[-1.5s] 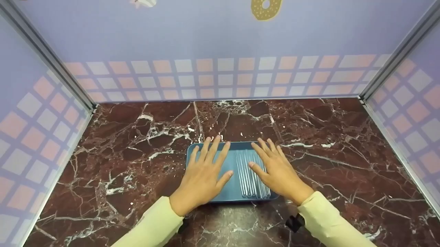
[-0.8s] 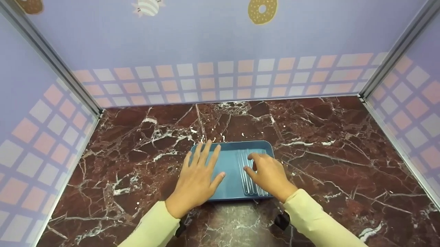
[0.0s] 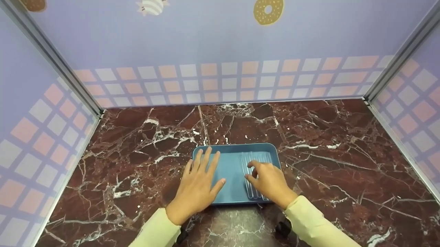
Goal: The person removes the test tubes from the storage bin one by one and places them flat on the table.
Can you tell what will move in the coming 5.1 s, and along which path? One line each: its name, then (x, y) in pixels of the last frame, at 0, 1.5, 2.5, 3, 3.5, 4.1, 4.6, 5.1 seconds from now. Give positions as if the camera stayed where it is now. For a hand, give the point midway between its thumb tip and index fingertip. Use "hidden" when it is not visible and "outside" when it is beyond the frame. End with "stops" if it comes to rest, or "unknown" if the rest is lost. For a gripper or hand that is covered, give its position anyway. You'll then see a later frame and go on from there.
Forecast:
clear glass test tube: (245, 176) (244, 177) (238, 176) (239, 176) (239, 171) (244, 169) (248, 166) (252, 164)

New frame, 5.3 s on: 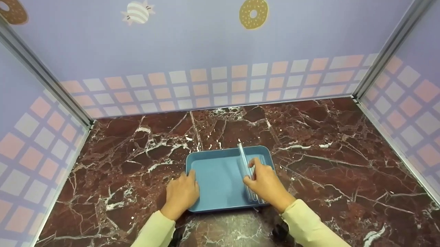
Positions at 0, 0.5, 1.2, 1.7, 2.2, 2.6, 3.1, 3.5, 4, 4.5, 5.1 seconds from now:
clear glass test tube: (247, 167) (253, 167) (261, 166) (267, 165) (275, 164) (280, 166) (283, 168) (284, 171) stops
left hand: (192, 176) (193, 176) (194, 175) (197, 175) (197, 174) (194, 173) (193, 173) (192, 173) (193, 173) (187, 165) (186, 166)
right hand: (245, 170) (252, 169) (259, 168) (265, 167) (273, 167) (279, 167) (281, 168) (282, 170) (282, 172) stops

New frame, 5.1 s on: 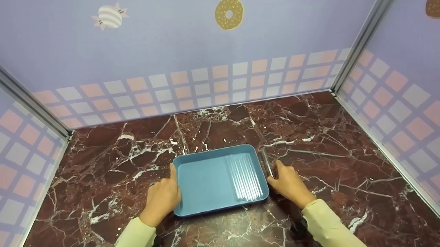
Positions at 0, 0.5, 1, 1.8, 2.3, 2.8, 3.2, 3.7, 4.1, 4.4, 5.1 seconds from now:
right hand: (268, 171) (266, 171) (264, 172) (265, 169) (264, 165) (257, 166) (248, 167) (240, 170) (239, 174) (238, 176) (235, 178)

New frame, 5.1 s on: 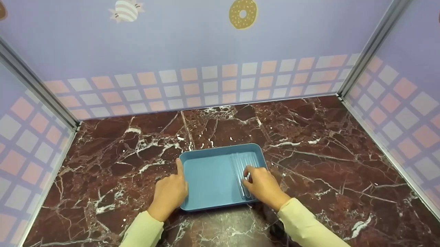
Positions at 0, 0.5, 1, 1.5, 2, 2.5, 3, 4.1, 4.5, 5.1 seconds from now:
clear glass test tube: (239, 176) (238, 176) (238, 176) (237, 176) (234, 177) (228, 178) (228, 178) (230, 174) (231, 172) (232, 170)
right hand: (241, 176) (239, 176) (236, 177) (233, 177) (231, 174) (230, 178) (232, 182) (232, 179) stops

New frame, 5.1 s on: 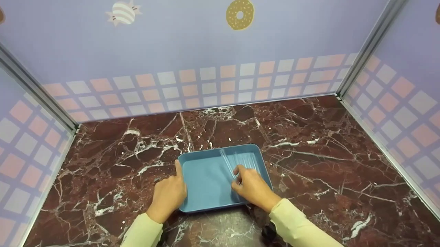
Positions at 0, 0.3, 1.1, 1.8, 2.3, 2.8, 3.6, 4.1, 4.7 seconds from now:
clear glass test tube: (231, 171) (231, 171) (233, 171) (235, 170) (241, 169) (246, 166) (259, 161) (264, 161) (269, 160)
left hand: (177, 167) (177, 167) (178, 168) (177, 168) (177, 166) (175, 176) stops
right hand: (232, 176) (233, 178) (232, 176) (234, 174) (239, 171) (245, 169) (257, 165) (262, 164) (266, 163)

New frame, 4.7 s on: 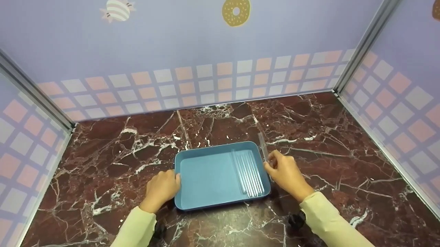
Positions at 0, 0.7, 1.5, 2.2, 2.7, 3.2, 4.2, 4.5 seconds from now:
clear glass test tube: (266, 157) (268, 161) (268, 164) (266, 166) (266, 167) (265, 162) stops
left hand: (175, 173) (175, 175) (175, 175) (175, 175) (175, 174) (175, 174) (176, 165) (175, 165)
right hand: (264, 160) (265, 164) (266, 168) (266, 170) (267, 170) (267, 160) (253, 161) (250, 163)

